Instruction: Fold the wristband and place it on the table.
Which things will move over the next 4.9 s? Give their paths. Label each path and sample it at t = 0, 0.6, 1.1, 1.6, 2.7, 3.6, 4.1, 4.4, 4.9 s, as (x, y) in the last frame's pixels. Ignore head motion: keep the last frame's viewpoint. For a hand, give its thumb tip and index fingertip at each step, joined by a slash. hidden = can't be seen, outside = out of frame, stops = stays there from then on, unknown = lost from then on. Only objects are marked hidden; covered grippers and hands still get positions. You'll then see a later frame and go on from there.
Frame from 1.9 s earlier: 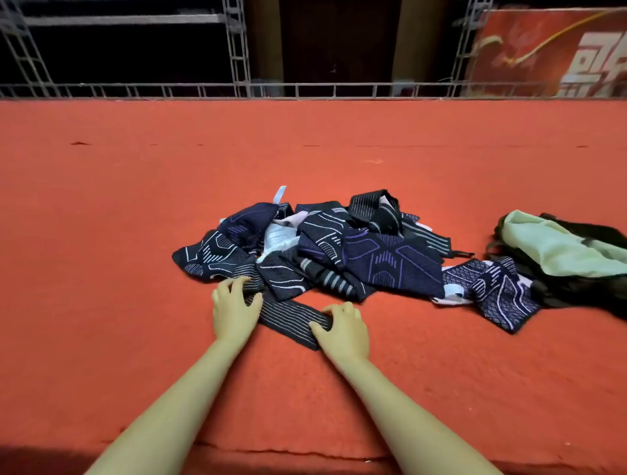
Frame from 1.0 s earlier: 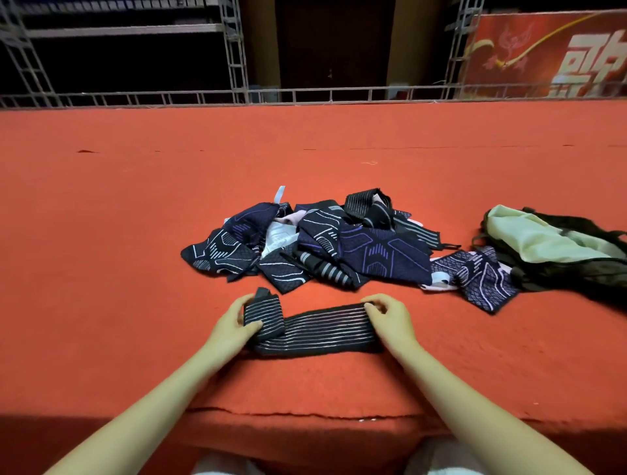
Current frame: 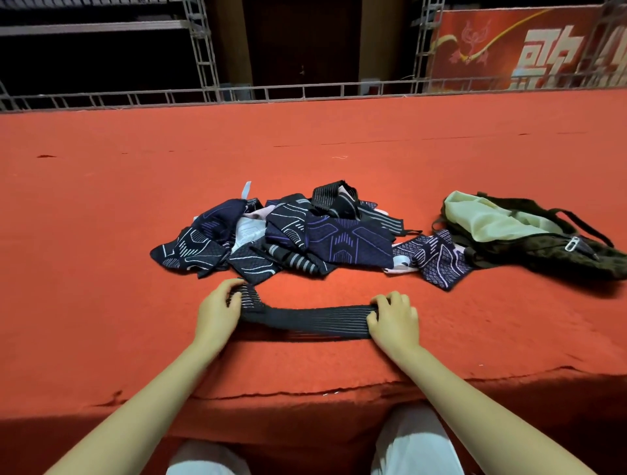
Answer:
black wristband with thin white stripes: (304, 320) (317, 323) (303, 324) (300, 323) (320, 323) (325, 318) (326, 317) (334, 315) (353, 316)
left hand: (237, 298)/(243, 283) (262, 318)/(256, 306) (227, 306)/(231, 309) (222, 305)/(227, 296) (272, 307)/(274, 283) (311, 302)/(298, 305) (300, 313)/(313, 311) (312, 308)/(309, 307) (337, 310)/(332, 301)
right hand: (375, 313)/(377, 304) (290, 323)/(284, 316) (280, 325)/(286, 310) (287, 317)/(290, 305) (350, 312)/(346, 305) (331, 304)/(326, 310) (318, 303)/(329, 316) (329, 306)/(335, 312) (368, 310)/(365, 313)

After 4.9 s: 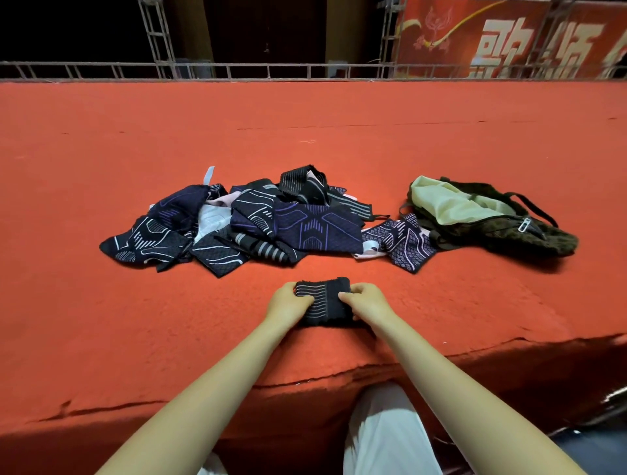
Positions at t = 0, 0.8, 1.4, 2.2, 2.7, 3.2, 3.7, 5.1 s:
black wristband with thin white stripes: (324, 302) (327, 301) (356, 304) (99, 274) (83, 277) (77, 286) stops
black wristband with wide grey stripes: (263, 248) (263, 248) (263, 248) (263, 248) (263, 248) (263, 248) (263, 248) (259, 273)
left hand: (309, 297)/(303, 288) (292, 274)/(313, 286) (351, 299)/(350, 304) (84, 273)/(84, 277) (90, 286)/(76, 262) (231, 242)/(231, 235) (247, 230)/(243, 228) (229, 238)/(219, 245)
right hand: (339, 295)/(337, 299) (330, 279)/(331, 289) (359, 301)/(358, 302) (213, 265)/(210, 266) (200, 267)/(201, 258) (283, 247)/(281, 246) (259, 228)/(262, 219) (248, 253)/(253, 238)

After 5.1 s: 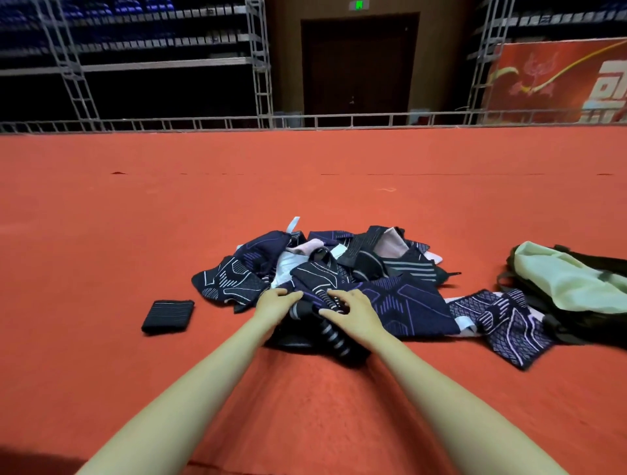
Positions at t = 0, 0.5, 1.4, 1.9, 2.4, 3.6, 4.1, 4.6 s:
black wristband with wide grey stripes: (328, 333) (328, 303) (327, 339) (338, 305) (383, 286) (380, 324) (334, 294) (294, 277)
navy knee sleeve with purple pattern: (402, 307) (361, 262) (365, 270) (365, 270) (370, 258) hidden hidden hidden
black patterned brace with strap: (289, 336) (289, 336) (289, 336) (286, 311) (291, 328) (288, 335) stops
left hand: (304, 293)/(293, 296) (290, 271)/(282, 252) (296, 343)/(308, 314) (275, 274)/(272, 291) (295, 311)/(289, 321) (365, 286)/(368, 294) (307, 259)/(315, 261) (275, 248)/(282, 250)
right hand: (320, 311)/(327, 294) (375, 258)/(383, 275) (328, 333)/(332, 325) (366, 297)/(363, 290) (403, 266)/(398, 264) (418, 287)/(402, 291) (375, 276)/(377, 265) (369, 269)/(374, 272)

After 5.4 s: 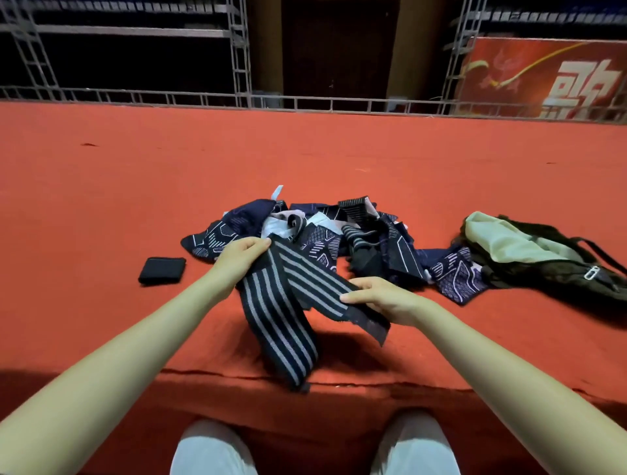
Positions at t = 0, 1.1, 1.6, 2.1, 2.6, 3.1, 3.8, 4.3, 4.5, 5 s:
black wristband with wide grey stripes: (284, 279) (326, 314) (330, 328) (325, 332) (307, 331) (303, 332) (323, 332) (325, 334) (324, 332) (318, 332)
left hand: (270, 241)/(275, 253) (313, 370)/(313, 342) (259, 287)/(258, 297) (225, 314)/(231, 309) (325, 342)/(325, 333) (304, 312)/(309, 311) (337, 340)/(339, 313) (321, 330)/(331, 318) (316, 323)/(332, 314) (309, 318)/(319, 312)
right hand: (340, 301)/(332, 296) (396, 328)/(404, 331) (437, 323)/(440, 332) (439, 318)/(442, 330) (405, 312)/(401, 309) (338, 337)/(349, 323) (373, 331)/(379, 311) (373, 331)/(379, 310) (370, 333)/(376, 313) (369, 330)/(371, 312)

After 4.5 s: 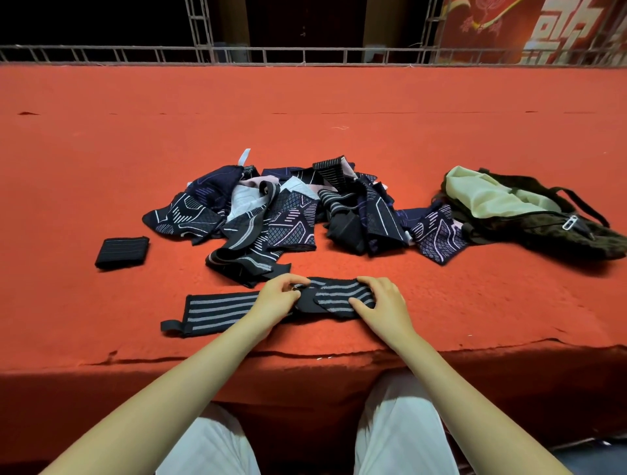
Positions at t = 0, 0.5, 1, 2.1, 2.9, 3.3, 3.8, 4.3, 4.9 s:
black wristband with wide grey stripes: (304, 302) (297, 303) (293, 305) (286, 304) (280, 295) (267, 300) (279, 301) (247, 304) (221, 307)
left hand: (295, 294)/(310, 283) (287, 289)/(296, 283) (293, 304)/(297, 301) (290, 295)/(293, 280) (260, 263)/(285, 271) (272, 289)/(270, 288) (289, 301)/(285, 292) (248, 268)/(259, 280) (205, 301)/(179, 291)
right hand: (351, 298)/(357, 278) (350, 296)/(352, 277) (314, 305)/(316, 296) (325, 283)/(318, 272) (315, 259)/(297, 272) (295, 297)/(292, 286) (300, 300)/(312, 291) (268, 289)/(256, 283) (239, 305)/(254, 278)

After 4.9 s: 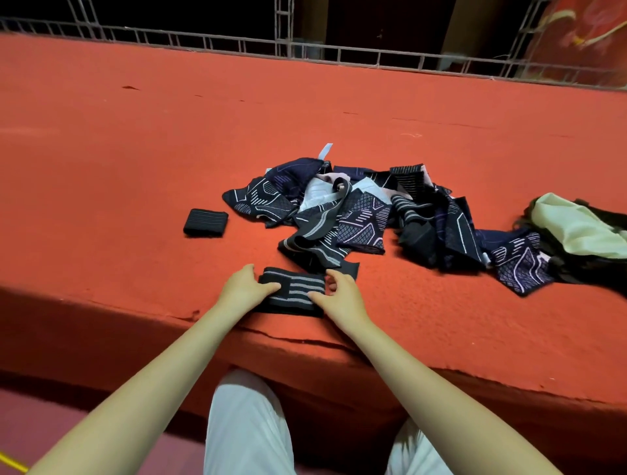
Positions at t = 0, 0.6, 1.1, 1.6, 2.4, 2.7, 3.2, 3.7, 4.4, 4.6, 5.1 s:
black wristband with wide grey stripes: (290, 292) (294, 270) (259, 252) (279, 288) (291, 296) (292, 292) (281, 291) (274, 299) (270, 260) (254, 245) (211, 217)
left hand: (278, 283)/(253, 269) (280, 265)/(283, 256) (245, 247)/(251, 236) (264, 257)/(271, 261) (296, 297)/(296, 286) (309, 316)/(297, 276) (278, 281)/(268, 266) (265, 293)/(268, 294) (259, 254)/(265, 252) (245, 241)/(250, 236) (195, 208)/(194, 214)
right hand: (308, 293)/(323, 271) (320, 273)/(311, 271) (271, 254)/(276, 241) (277, 279)/(283, 275) (302, 282)/(300, 278) (323, 285)/(315, 282) (288, 292)/(292, 278) (282, 292)/(311, 302) (280, 267)/(276, 259) (263, 251)/(260, 243) (219, 215)/(224, 217)

